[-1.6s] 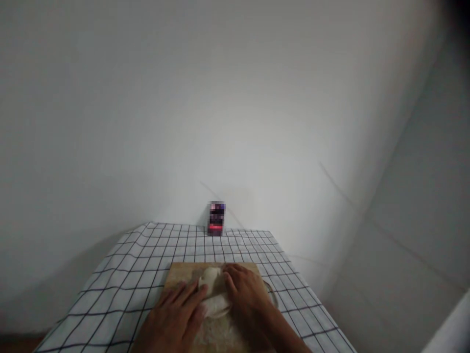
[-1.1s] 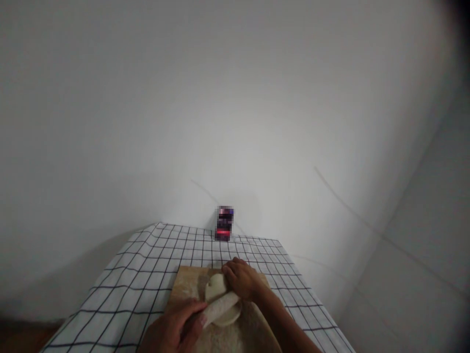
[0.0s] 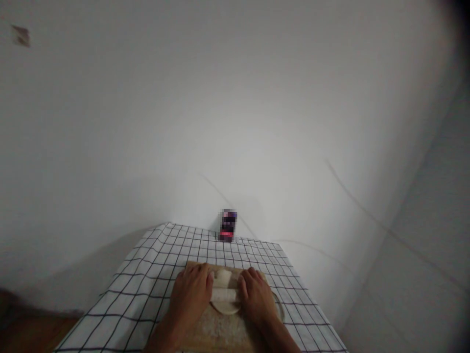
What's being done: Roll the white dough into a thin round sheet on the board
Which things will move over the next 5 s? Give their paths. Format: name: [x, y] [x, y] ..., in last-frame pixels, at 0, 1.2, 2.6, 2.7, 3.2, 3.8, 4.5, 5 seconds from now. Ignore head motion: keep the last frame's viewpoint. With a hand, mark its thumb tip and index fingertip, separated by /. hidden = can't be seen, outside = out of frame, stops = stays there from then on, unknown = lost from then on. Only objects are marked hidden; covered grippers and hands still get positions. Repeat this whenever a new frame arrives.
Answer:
left hand: [210, 273]/[211, 274] [210, 285]/[216, 278] [211, 281]/[214, 283] [211, 280]/[213, 284] [213, 281]/[213, 285] [215, 282]/[215, 286] [217, 278]/[215, 282] [221, 285]/[217, 283]
right hand: [242, 275]/[239, 282] [244, 283]/[237, 281] [239, 273]/[234, 274] [235, 266]/[233, 272] [235, 263]/[234, 273] [247, 283]/[240, 280] [236, 265]/[236, 273] [250, 292]/[243, 286]

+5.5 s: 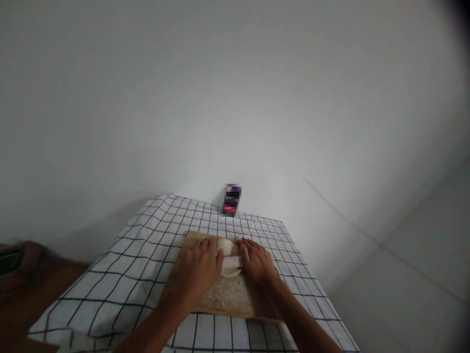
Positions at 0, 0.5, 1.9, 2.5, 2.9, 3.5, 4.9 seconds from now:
wooden rolling pin: [228, 262] [229, 271] [227, 268] [228, 269] [229, 266] [229, 265] [224, 264]
left hand: [219, 250]/[215, 252] [222, 254]/[215, 253] [220, 251]/[216, 246] [220, 253]/[215, 240] stops
right hand: [243, 245]/[236, 243] [246, 265]/[241, 256] [245, 256]/[239, 250] [244, 251]/[239, 248] [244, 251]/[240, 246] [241, 243]/[236, 243] [244, 252]/[239, 250]

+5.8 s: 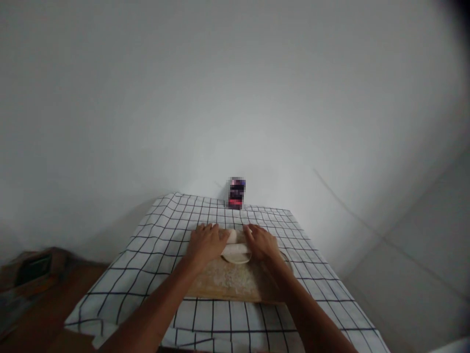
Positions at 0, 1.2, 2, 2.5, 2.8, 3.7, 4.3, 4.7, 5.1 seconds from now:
wooden rolling pin: [232, 249] [235, 254] [241, 259] [236, 249] [236, 246] [234, 245] [233, 256] [234, 268] [231, 271]
left hand: [227, 234]/[221, 231] [234, 251]/[225, 236] [235, 253]/[229, 236] [233, 234]/[228, 225] [235, 225]/[228, 219] [233, 231]/[226, 222] [233, 251]/[221, 231] [230, 267]/[226, 246] [236, 235]/[231, 232]
right hand: [246, 227]/[245, 232] [245, 229]/[243, 236] [257, 247]/[251, 242] [253, 237]/[249, 235] [252, 238]/[248, 236] [248, 237]/[245, 239] [248, 249]/[248, 238] [248, 276]/[250, 265] [247, 280]/[252, 272]

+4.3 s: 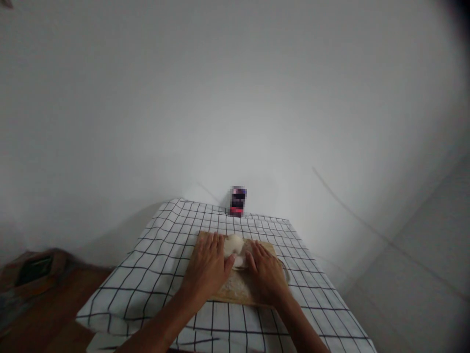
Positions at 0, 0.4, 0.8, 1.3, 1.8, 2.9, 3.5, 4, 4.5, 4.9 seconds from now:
wooden rolling pin: [234, 261] [234, 272] [232, 274] [234, 266] [241, 258] [244, 257] [244, 264] stops
white dough: [235, 250] [235, 250] [236, 252] [238, 259] stops
left hand: [234, 255]/[223, 236] [231, 270]/[227, 250] [237, 241]/[232, 237] [240, 243]/[240, 241] [225, 243]/[228, 235] [235, 241]/[232, 237] [236, 249]/[233, 238] [235, 251]/[232, 240] [233, 250]/[233, 241] [231, 250]/[232, 238]
right hand: [248, 254]/[248, 244] [247, 279]/[250, 270] [246, 284]/[251, 277] [253, 277]/[258, 274] [255, 240]/[254, 245] [259, 243]/[256, 243] [263, 253]/[258, 249] [265, 259]/[260, 254] stops

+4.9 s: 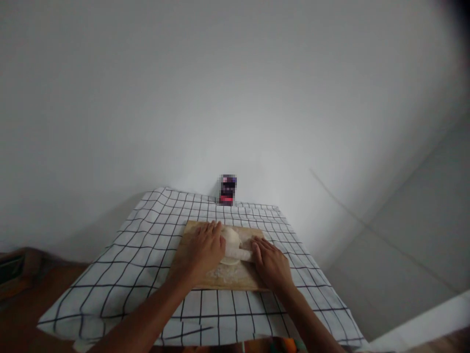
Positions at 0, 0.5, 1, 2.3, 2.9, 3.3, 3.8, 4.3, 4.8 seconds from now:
wooden rolling pin: [234, 253] [234, 265] [232, 246] [228, 269] [229, 273] [230, 270] [229, 271] [228, 242] [226, 246]
white dough: [231, 245] [231, 245] [231, 245] [231, 248] [226, 252] stops
left hand: [221, 239]/[222, 226] [223, 258]/[224, 238] [220, 239]/[222, 231] [236, 235]/[236, 230] [231, 249]/[242, 244] [223, 231]/[227, 233] [232, 233]/[227, 240] [218, 223]/[216, 231] [213, 229]/[216, 226]
right hand: [256, 248]/[252, 243] [258, 264]/[250, 258] [247, 225]/[248, 236] [242, 277]/[254, 261] [243, 280]/[256, 265] [244, 278]/[256, 266] [243, 277]/[255, 266] [236, 247]/[252, 250] [241, 233]/[245, 242]

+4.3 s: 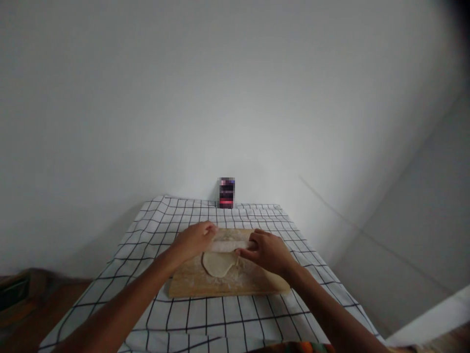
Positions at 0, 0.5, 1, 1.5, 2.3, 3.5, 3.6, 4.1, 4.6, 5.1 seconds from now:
wooden rolling pin: [228, 246] [227, 251] [227, 254] [228, 257] [230, 262] [229, 263] [228, 264] [228, 273] [226, 277] [231, 279]
white dough: [220, 261] [220, 261] [220, 261] [220, 261] [220, 261] [220, 261] [220, 261] [220, 261] [231, 254] [242, 255]
left hand: [217, 228]/[216, 236] [213, 235]/[216, 231] [213, 239]/[218, 235] [216, 242]/[218, 236] [219, 247]/[218, 236] [217, 252]/[218, 240] [217, 255]/[218, 242] [217, 259]/[218, 244] [225, 242]/[225, 237] [237, 256]/[238, 241]
right hand: [237, 251]/[253, 252] [241, 236]/[246, 245] [242, 240]/[242, 243] [247, 243]/[244, 243] [248, 248]/[244, 243] [248, 255]/[244, 251] [249, 257]/[244, 252] [247, 268]/[242, 255] [241, 287]/[244, 276] [242, 288]/[245, 276]

